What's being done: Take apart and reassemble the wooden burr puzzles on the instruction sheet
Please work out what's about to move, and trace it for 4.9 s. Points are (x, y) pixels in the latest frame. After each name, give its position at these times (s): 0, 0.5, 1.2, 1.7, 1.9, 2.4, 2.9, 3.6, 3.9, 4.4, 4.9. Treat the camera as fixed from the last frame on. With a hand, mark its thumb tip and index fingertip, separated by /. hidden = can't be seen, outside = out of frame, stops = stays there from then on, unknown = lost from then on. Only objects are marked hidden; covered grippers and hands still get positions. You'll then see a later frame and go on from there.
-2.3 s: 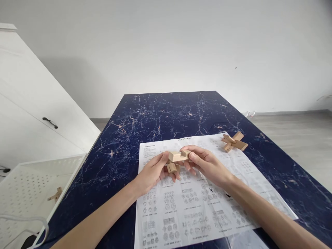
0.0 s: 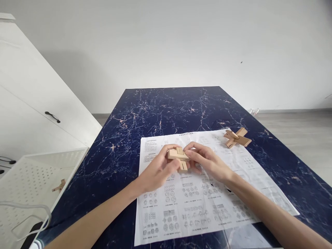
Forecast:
light wooden block burr puzzle: (178, 158) (174, 151) (164, 140) (171, 145) (171, 146) (172, 147) (174, 149) (175, 151) stops
left hand: (182, 161)/(183, 151) (183, 162)/(178, 147) (176, 151)/(167, 133) (181, 158)/(172, 137) (181, 159)/(173, 137) (180, 161)/(173, 138) (184, 163)/(175, 139) (182, 162)/(176, 142) (179, 161)/(176, 142) (178, 163)/(177, 144) (179, 162)/(178, 145)
right hand: (185, 152)/(186, 159) (187, 149)/(185, 149) (186, 163)/(180, 144) (189, 143)/(195, 158) (189, 143)/(182, 148) (187, 148)/(177, 150) (189, 149)/(180, 153) (186, 150)/(192, 168) (181, 155)/(185, 163) (184, 154)/(189, 163) (184, 153)/(185, 159)

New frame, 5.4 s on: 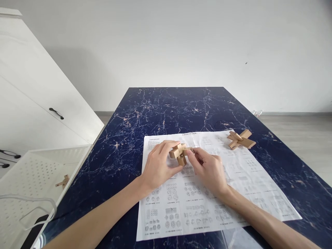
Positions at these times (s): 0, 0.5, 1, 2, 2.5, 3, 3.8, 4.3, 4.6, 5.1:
light wooden block burr puzzle: (179, 153) (179, 154) (179, 155) (182, 158) (182, 157) (199, 144) (245, 160) stops
left hand: (182, 163)/(180, 146) (186, 164)/(179, 148) (185, 165)/(179, 149) (191, 179)/(187, 154) (191, 172)/(187, 146) (184, 159)/(181, 148) (149, 188)/(140, 166) (147, 189)/(140, 164) stops
right hand: (188, 151)/(189, 160) (189, 152)/(192, 163) (187, 157)/(191, 166) (190, 156)/(195, 166) (190, 149)/(197, 165) (207, 138)/(212, 156) (261, 183)/(258, 200) (245, 192)/(242, 202) stops

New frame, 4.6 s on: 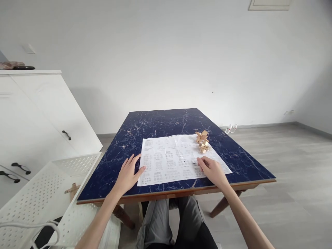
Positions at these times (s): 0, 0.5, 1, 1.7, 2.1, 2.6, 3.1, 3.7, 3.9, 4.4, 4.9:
brown wooden slat cross puzzle: (202, 136) (202, 136) (202, 136) (202, 136) (202, 136) (195, 134) (159, 164) (158, 173) (158, 174) stops
left hand: (144, 165)/(142, 156) (144, 165)/(142, 156) (144, 166)/(143, 155) (144, 166)/(142, 156) (144, 166)/(142, 156) (144, 167)/(143, 156) (158, 179)/(150, 153) (162, 187)/(161, 160) (162, 190)/(161, 160) (163, 195)/(160, 160) (163, 194)/(161, 161)
right hand: (197, 157)/(200, 167) (197, 157)/(201, 168) (198, 158)/(201, 168) (197, 159)/(201, 169) (208, 137)/(210, 139) (199, 134)/(198, 132) (166, 163)/(165, 161) (164, 174)/(163, 170) (163, 176)/(163, 172) stops

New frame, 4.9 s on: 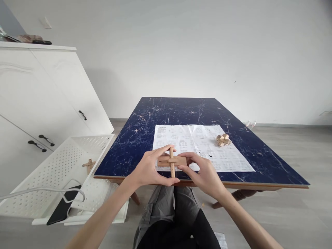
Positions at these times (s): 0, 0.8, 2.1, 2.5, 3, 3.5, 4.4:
brown wooden slat cross puzzle: (172, 162) (173, 160) (182, 162) (181, 148) (184, 145) (191, 147) (189, 153)
brown slotted wooden slat: hidden hidden hidden (183, 140) (185, 139) (195, 131) hidden
left hand: (177, 180)/(178, 147) (179, 179)/(172, 147) (191, 182)/(184, 142) (180, 141)/(178, 153) (188, 139)/(186, 151) (194, 143)/(191, 157) (190, 155)/(189, 148)
right hand: (180, 164)/(179, 158) (196, 151)/(193, 147) (188, 154)/(187, 156) (192, 145)/(192, 147) (193, 142)/(194, 145) (202, 133)/(201, 138) (197, 145)/(192, 146)

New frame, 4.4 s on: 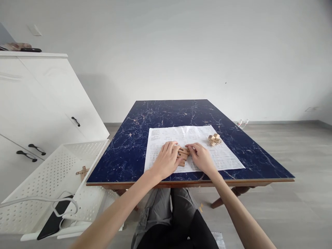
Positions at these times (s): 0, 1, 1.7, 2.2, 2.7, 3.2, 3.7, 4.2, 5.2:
light wooden block burr puzzle: (215, 140) (215, 140) (215, 140) (215, 140) (215, 140) (215, 140) (215, 140) (215, 140) (179, 130)
brown wooden slat cross puzzle: (182, 155) (152, 134) (151, 134) (152, 134) (152, 134) (153, 134) (154, 133) (150, 133) (150, 133)
left hand: (183, 157)/(182, 150) (159, 135)/(158, 132) (157, 137)/(146, 128) (158, 137)/(149, 126) (158, 137)/(148, 126) (159, 137)/(151, 126) (161, 136)/(158, 127) (177, 137)/(177, 129) (178, 129)/(177, 124)
right hand: (190, 146)/(185, 148) (189, 147)/(187, 149) (189, 148)/(187, 150) (189, 148)/(187, 149) (188, 148)/(186, 149) (188, 148)/(186, 150) (188, 147)/(186, 150) (197, 142)/(195, 143) (181, 126)/(181, 128)

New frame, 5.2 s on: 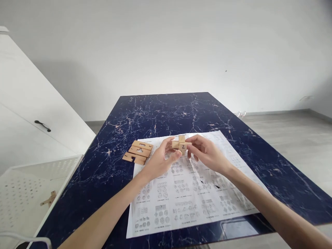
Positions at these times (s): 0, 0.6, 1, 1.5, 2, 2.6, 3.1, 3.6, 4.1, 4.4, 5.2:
light wooden block burr puzzle: (181, 145) (180, 155) (179, 156) (179, 153) (182, 157) (180, 157) (180, 156) (180, 154) (178, 152) (180, 155) (195, 135)
left hand: (182, 151)/(179, 138) (189, 162)/(182, 142) (190, 165)/(183, 143) (190, 159)/(180, 143) (193, 166)/(186, 148) (194, 166)/(183, 145) (194, 165)/(182, 144) (193, 163)/(182, 145) (189, 157)/(184, 149) (188, 155)/(184, 150) (177, 152)/(169, 137)
right hand: (186, 145)/(184, 145) (185, 159)/(186, 163) (184, 160)/(184, 163) (186, 159)/(185, 160) (183, 163)/(188, 170) (184, 161)/(185, 163) (184, 159)/(181, 160) (184, 159)/(184, 161) (182, 160)/(187, 163) (181, 168)/(182, 143) (192, 141)/(195, 132)

